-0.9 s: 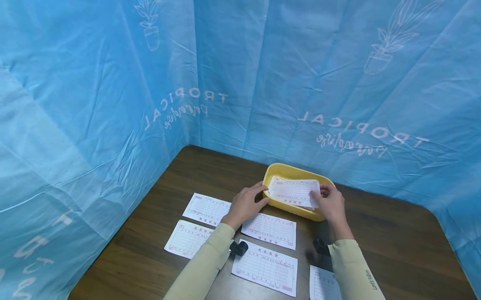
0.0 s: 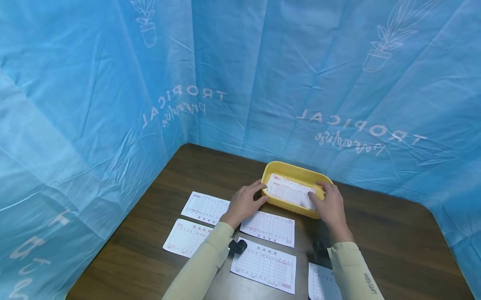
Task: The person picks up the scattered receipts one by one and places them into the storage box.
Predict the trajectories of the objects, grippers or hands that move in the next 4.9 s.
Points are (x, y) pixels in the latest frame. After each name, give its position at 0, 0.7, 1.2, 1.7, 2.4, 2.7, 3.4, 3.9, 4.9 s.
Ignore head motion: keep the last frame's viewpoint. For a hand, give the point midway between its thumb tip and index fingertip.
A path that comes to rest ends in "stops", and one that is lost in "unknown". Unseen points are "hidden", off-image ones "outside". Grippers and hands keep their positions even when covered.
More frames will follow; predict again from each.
white printed receipt: (324, 283) (324, 283) (324, 283) (324, 283) (324, 283) (324, 283) (324, 283) (324, 283) (344, 298)
right hand: (315, 188) (318, 192) (320, 201) (326, 209) (336, 218) (340, 223) (352, 248) (362, 261) (360, 285)

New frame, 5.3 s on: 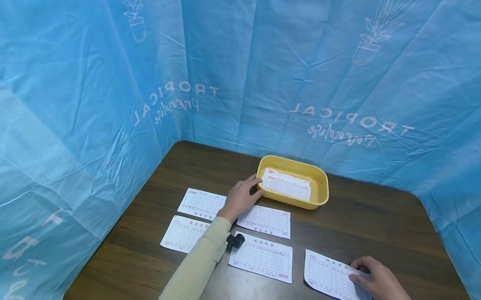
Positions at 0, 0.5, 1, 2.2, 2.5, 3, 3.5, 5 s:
white printed receipt: (336, 277) (337, 279) (344, 260) (327, 202) (323, 198) (322, 191) (311, 188) (289, 185)
right hand: (351, 273) (354, 271) (364, 250) (351, 198) (346, 193) (342, 187) (331, 183) (305, 176)

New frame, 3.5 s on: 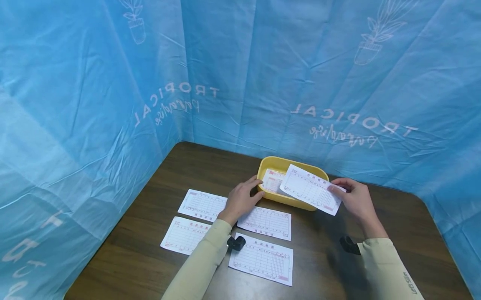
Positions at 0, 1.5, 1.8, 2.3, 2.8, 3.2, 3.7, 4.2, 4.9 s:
white printed receipt: (312, 189) (289, 186) (287, 186) (293, 189) stops
right hand: (332, 185) (306, 177) (306, 177) (320, 179) (331, 190) (327, 194) stops

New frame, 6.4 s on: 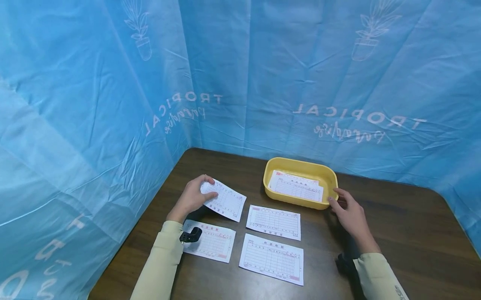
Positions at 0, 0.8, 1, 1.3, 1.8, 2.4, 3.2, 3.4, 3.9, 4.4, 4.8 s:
white printed receipt: (222, 200) (247, 182) (254, 178) (263, 173) (277, 173) (289, 177) (302, 182) (301, 186) (296, 187) stops
left hand: (216, 189) (238, 173) (246, 170) (255, 166) (268, 164) (282, 168) (298, 181) (297, 181) (293, 180) (281, 173) (266, 177)

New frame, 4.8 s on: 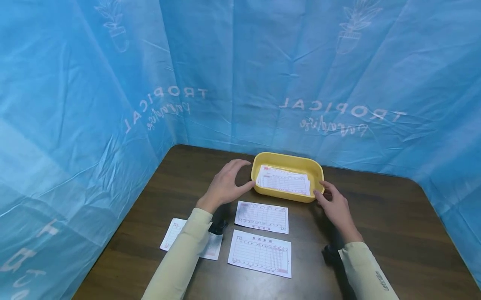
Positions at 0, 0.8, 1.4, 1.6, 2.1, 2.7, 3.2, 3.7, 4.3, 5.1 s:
white receipt with red print: (179, 234) (179, 234) (179, 234) (179, 234) (179, 234) (184, 245) (184, 247) (185, 250) (192, 232) (219, 213)
left hand: (253, 173) (219, 187) (202, 197) (199, 199) (193, 211) (186, 225) (184, 231) (183, 229) (186, 212) (206, 191)

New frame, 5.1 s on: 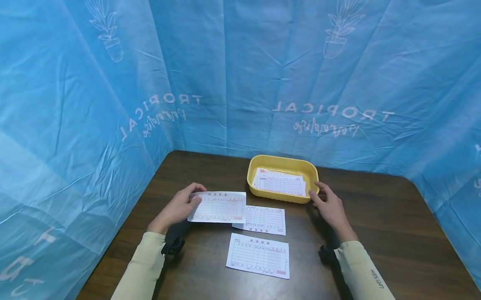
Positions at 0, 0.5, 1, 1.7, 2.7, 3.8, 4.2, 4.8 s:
white receipt with red print: (218, 207) (230, 198) (242, 192) (255, 182) (270, 178) (279, 179) (282, 183) (279, 183)
left hand: (204, 195) (215, 187) (225, 182) (239, 172) (255, 168) (267, 169) (268, 172) (252, 171)

